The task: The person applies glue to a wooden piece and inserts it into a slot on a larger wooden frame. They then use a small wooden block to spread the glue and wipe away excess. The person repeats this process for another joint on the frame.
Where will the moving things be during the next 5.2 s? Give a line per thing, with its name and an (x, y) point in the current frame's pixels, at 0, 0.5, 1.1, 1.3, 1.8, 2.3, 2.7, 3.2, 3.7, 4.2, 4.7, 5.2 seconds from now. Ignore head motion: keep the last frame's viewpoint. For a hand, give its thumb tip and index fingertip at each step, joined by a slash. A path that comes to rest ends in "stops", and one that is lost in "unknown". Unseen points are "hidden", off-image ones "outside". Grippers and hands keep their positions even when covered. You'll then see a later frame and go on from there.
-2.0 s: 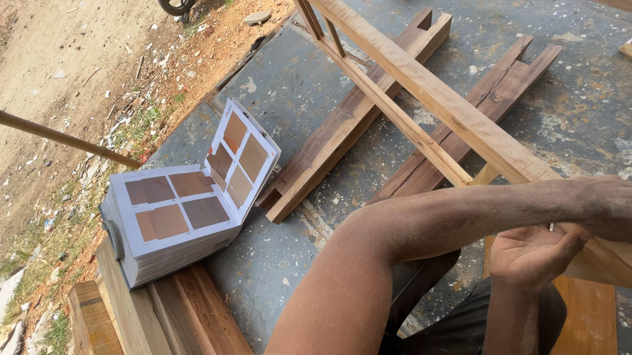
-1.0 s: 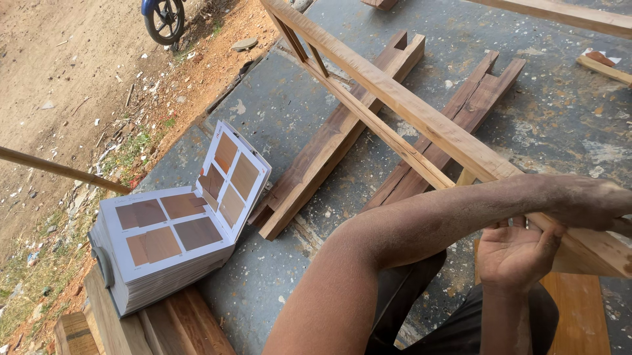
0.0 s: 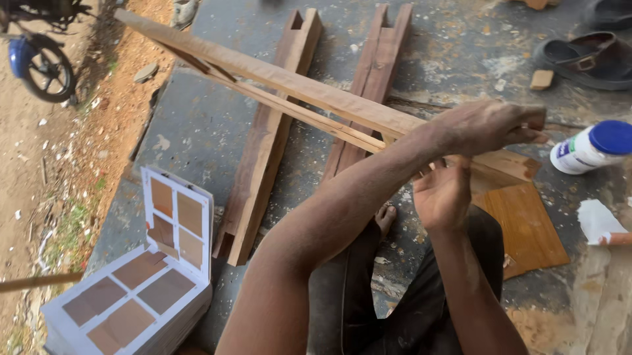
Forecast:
light wooden frame with crossbars: (331, 110) (353, 107) (354, 105) (371, 111) (381, 123) (460, 160) (466, 170) (463, 170) (472, 164) (380, 110) (365, 107) (377, 113)
left hand: (541, 144)/(530, 139) (541, 127)/(531, 136) (544, 129)/(537, 128) (549, 127)/(530, 133) (545, 131)/(524, 126) (517, 122)/(493, 134) (517, 129)/(493, 142) (511, 123)/(473, 146) (530, 121)/(491, 142) (537, 123)/(496, 146) (528, 121)/(483, 145) (528, 126)/(479, 147)
right hand: (471, 165)/(452, 136) (479, 172)/(453, 144) (477, 169)/(443, 145) (473, 167)/(441, 144) (454, 163)/(429, 145) (441, 159)/(418, 143) (430, 153)/(431, 140) (428, 155)/(430, 142) (443, 164)/(420, 146) (454, 163)/(431, 144) (458, 169)/(432, 146) (459, 168)/(436, 145)

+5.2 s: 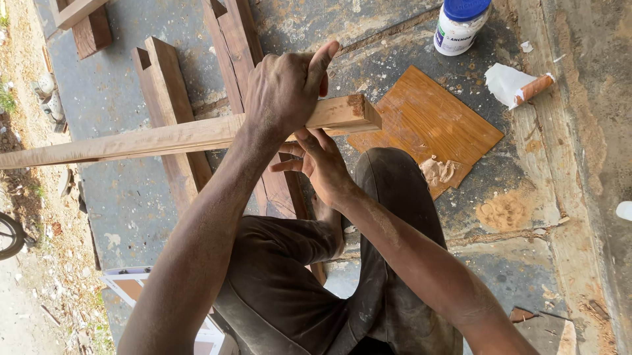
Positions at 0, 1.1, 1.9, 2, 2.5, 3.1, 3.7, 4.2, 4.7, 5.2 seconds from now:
light wooden frame with crossbars: (188, 137) (234, 125) (223, 125) (224, 124) (246, 121) (239, 125) (240, 120) (246, 114) (230, 121) (223, 119)
small flat wooden spreader: (447, 175) (447, 175) (449, 186) (452, 186) (444, 182) (438, 179) (438, 181) (413, 111) (405, 104) (423, 105)
left hand: (329, 50)/(316, 94) (339, 46)/(332, 70) (343, 54)/(340, 66) (343, 55)/(337, 69) (351, 53)/(338, 75) (351, 57)/(340, 77) (349, 50)/(340, 71) (352, 55)/(340, 72) (331, 128)/(335, 105) (327, 126)/(325, 104)
right hand: (304, 130)/(288, 114) (458, 190)/(478, 168) (458, 195)/(471, 192) (458, 198)/(469, 198) (442, 192)/(442, 189) (433, 194)/(429, 187) (426, 203)/(426, 204) (402, 136)/(402, 127) (389, 140)/(393, 130) (421, 121)/(415, 121)

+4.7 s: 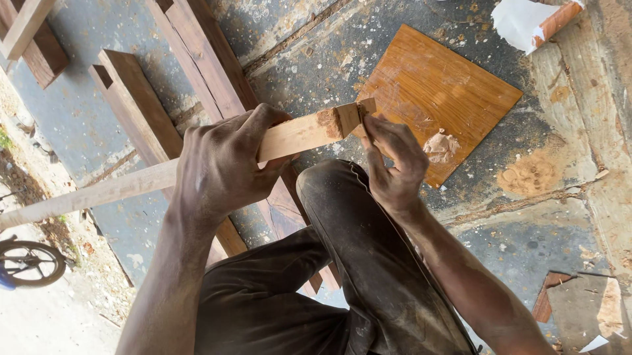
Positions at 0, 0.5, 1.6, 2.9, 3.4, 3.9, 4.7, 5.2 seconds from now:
light wooden frame with crossbars: (153, 178) (146, 176) (145, 178) (145, 181) (149, 181) (168, 174) (161, 176) (158, 184)
small flat wooden spreader: (365, 111) (392, 100) (394, 116) (375, 113) (400, 109) (376, 118) (384, 107) (395, 112)
left hand: (286, 147)/(282, 122) (281, 146)/(270, 122) (286, 142)/(271, 131) (286, 155)/(261, 130) (279, 142)/(263, 130) (280, 141)/(271, 132) (285, 147)/(276, 136) (278, 143)/(271, 135)
right hand: (365, 136)/(367, 125) (401, 103)/(395, 103) (393, 124)/(389, 114) (380, 105)/(370, 111) (405, 113)/(400, 110) (377, 129)/(375, 121) (388, 106)/(381, 106) (400, 111)/(392, 105)

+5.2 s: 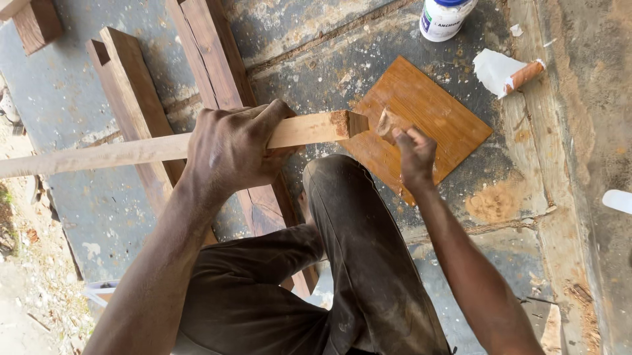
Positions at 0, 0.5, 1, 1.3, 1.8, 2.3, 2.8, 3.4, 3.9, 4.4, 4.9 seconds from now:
light wooden frame with crossbars: (168, 148) (169, 142) (165, 147) (159, 149) (165, 150) (158, 159) (152, 148) (142, 155) (144, 164) (128, 156) (128, 158)
small flat wooden spreader: (391, 125) (379, 142) (377, 120) (389, 116) (364, 134) (377, 135) (375, 125) (366, 142) (379, 162) (366, 125) (364, 138)
left hand: (287, 131)/(282, 121) (291, 131)/(285, 118) (293, 135)/(282, 122) (292, 139)/(280, 126) (294, 139)/(279, 127) (288, 139)/(277, 128) (282, 142)/(273, 123) (287, 142)/(267, 124) stops
right hand: (395, 125)/(389, 119) (383, 147)/(380, 141) (383, 117)/(377, 118) (397, 120)/(394, 120) (362, 142)/(360, 134) (385, 128)/(380, 125) (381, 125)/(375, 132) (370, 149)/(363, 142) (389, 163)/(386, 154) (373, 128)/(367, 122) (375, 138)/(368, 131)

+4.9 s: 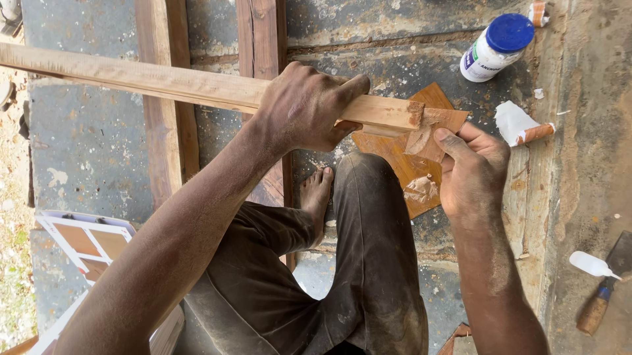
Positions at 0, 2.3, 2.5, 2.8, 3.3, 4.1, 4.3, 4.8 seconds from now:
light wooden frame with crossbars: (207, 88) hidden (296, 134) (241, 145) (265, 126) (253, 110) (247, 111) (229, 104)
right hand: (445, 135)/(439, 127) (566, 194)/outside (554, 229)/outside (414, 95)/(408, 66) (392, 80)/(399, 61) (388, 81)/(388, 84) (391, 77)/(391, 78) (405, 92)/(418, 66)

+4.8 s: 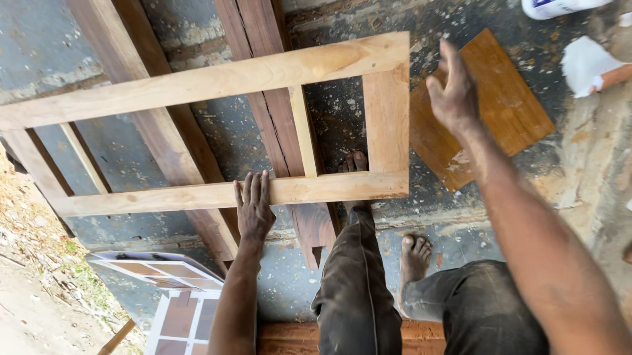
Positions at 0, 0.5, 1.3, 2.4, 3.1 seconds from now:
light wooden frame with crossbars: (217, 138) (219, 91) stops
left hand: (261, 202)/(264, 170) (307, 262)/(308, 235) outside outside outside
right hand: (430, 80)/(444, 41) outside outside outside outside

